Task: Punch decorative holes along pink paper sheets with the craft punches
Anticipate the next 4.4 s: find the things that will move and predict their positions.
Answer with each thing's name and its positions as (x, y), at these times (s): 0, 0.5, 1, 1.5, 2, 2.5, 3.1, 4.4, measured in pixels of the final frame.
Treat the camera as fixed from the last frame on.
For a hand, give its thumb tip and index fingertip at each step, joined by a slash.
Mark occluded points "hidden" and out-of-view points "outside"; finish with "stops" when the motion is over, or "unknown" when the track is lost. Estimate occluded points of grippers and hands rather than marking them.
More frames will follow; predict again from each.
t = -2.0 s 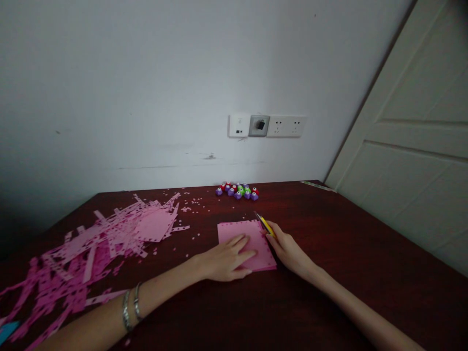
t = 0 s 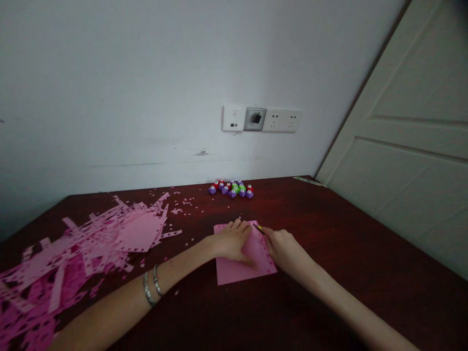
yellow utility knife: (261, 230) (261, 229) (259, 229) (259, 232) (261, 235) (264, 242) (271, 259) (301, 256)
right hand: (268, 238)/(260, 233) (267, 237)/(260, 231) (266, 236)/(257, 232) (266, 238)/(259, 239) (269, 245)/(261, 242) (276, 256)/(264, 249) (287, 280)/(270, 262) (307, 264)/(295, 245)

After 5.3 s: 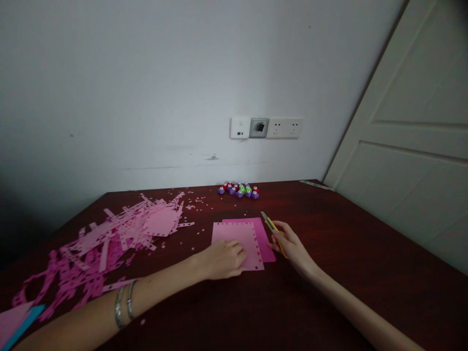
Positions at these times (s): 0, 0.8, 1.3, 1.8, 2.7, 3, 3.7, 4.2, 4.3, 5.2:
yellow utility knife: (273, 230) (274, 231) (275, 230) (277, 229) (273, 226) (274, 228) (274, 228) (265, 237) (262, 232) (269, 209)
light pink sheet with punched edges: (236, 246) (240, 241) (248, 243) (248, 243) (248, 239) (246, 237) (232, 223) (226, 251) (229, 255) (248, 268)
stack of darker pink paper: (249, 240) (249, 240) (249, 240) (249, 240) (249, 240) (249, 240) (249, 240) (246, 240) (244, 235) (240, 218)
left hand: (246, 268)/(245, 259) (233, 260)/(238, 260) (222, 248)/(241, 255) (248, 259)/(255, 240) (245, 237)/(237, 217) (242, 236)/(237, 216) (224, 217)/(221, 202) (216, 239)/(216, 223) (217, 243)/(219, 225) (237, 260)/(239, 236)
right hand: (273, 229)/(272, 225) (275, 229)/(273, 224) (275, 228)/(273, 224) (277, 229)/(276, 223) (276, 232)/(273, 224) (274, 233)/(272, 225) (276, 235)/(272, 224) (261, 262)/(258, 229) (258, 256)/(257, 226) (268, 215)/(264, 207)

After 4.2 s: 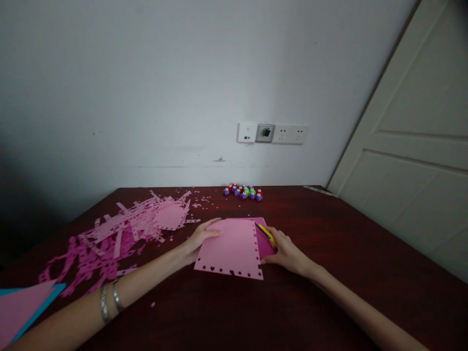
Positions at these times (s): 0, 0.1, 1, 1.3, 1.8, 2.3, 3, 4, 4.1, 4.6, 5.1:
yellow utility knife: (268, 235) (265, 230) (273, 209) (284, 237) (272, 241) (270, 240) (270, 240) (272, 249) (273, 250) (277, 263) (285, 282)
light pink sheet with punched edges: (231, 246) (233, 249) (251, 263) stops
stack of darker pink paper: (250, 237) (248, 233) (244, 217) stops
left hand: (223, 232)/(222, 219) (224, 235)/(225, 221) (241, 254)/(244, 232) (252, 278)/(261, 255) (259, 261)/(263, 248) (259, 264)/(264, 243) (259, 264)/(266, 242) (260, 266)/(266, 243) (260, 267)/(266, 244) (262, 266)/(265, 242) (262, 268)/(265, 240)
right hand: (264, 258)/(262, 228) (261, 253)/(260, 225) (271, 214)/(268, 207) (285, 242)/(277, 233) (277, 248)/(269, 244) (276, 248)/(269, 243) (276, 251)/(270, 242) (282, 264)/(273, 251) (284, 268)/(273, 252) (294, 287)/(278, 264) (307, 317)/(285, 283)

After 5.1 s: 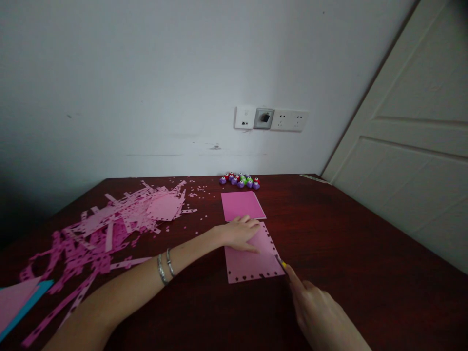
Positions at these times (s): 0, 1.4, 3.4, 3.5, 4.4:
yellow utility knife: (284, 266) (295, 232) hidden hidden (182, 218)
light pink sheet with punched edges: (250, 250) (251, 263) (254, 198) (253, 198) (259, 185)
left hand: (262, 255)/(264, 228) (255, 245)/(251, 229) (236, 185)/(231, 190) (236, 186)/(231, 191) (238, 179)/(235, 185)
right hand: (306, 297)/(284, 267) (299, 238)/(292, 234) unknown

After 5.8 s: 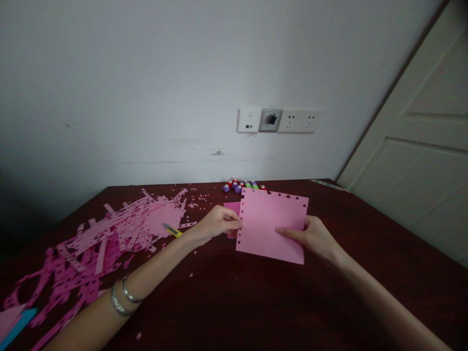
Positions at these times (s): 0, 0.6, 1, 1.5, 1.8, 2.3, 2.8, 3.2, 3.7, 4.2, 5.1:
light pink sheet with punched edges: (272, 225) (276, 229) (274, 226) (273, 224) (271, 224) (272, 227) (259, 267) (255, 250) (254, 261) (253, 261) (254, 294)
left hand: (247, 226)/(242, 230) (243, 226)/(241, 229) (240, 226)/(243, 221) (245, 231)/(243, 232) (245, 235)/(242, 239) (242, 239)/(241, 241) (251, 220)/(253, 217) (256, 214)/(251, 220) (259, 217)/(249, 224) (255, 205)/(249, 218) (181, 233)/(193, 235)
right hand: (278, 230)/(278, 226) (280, 229)/(280, 227) (280, 228)/(280, 225) (279, 228)/(277, 221) (279, 229)/(277, 224) (278, 230)/(278, 227) (273, 261)/(266, 254) (258, 221)/(256, 232) (255, 226)/(251, 238) (256, 219)/(251, 228) (277, 246)/(285, 250)

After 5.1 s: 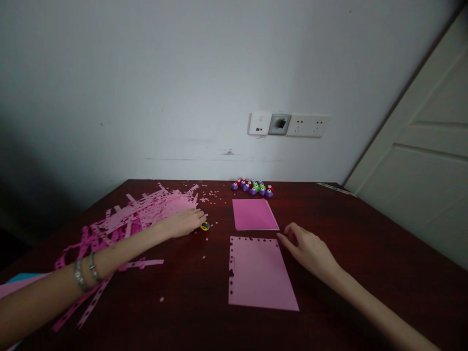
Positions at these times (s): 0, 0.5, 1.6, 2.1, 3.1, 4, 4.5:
yellow utility knife: (201, 224) (262, 219) (305, 254) (288, 256) (281, 254) (281, 260) (288, 277)
light pink sheet with punched edges: (260, 270) (260, 270) (252, 258) stops
left hand: (196, 220)/(206, 223) (269, 245)/(274, 241) (250, 259)/(266, 267) (263, 265)/(269, 246) stops
right hand: (281, 235)/(288, 239) (262, 217)/(258, 224) (303, 258)/(291, 248) (295, 264)/(281, 251) (291, 269)/(277, 253) (298, 283)/(281, 262) (310, 307)/(290, 282)

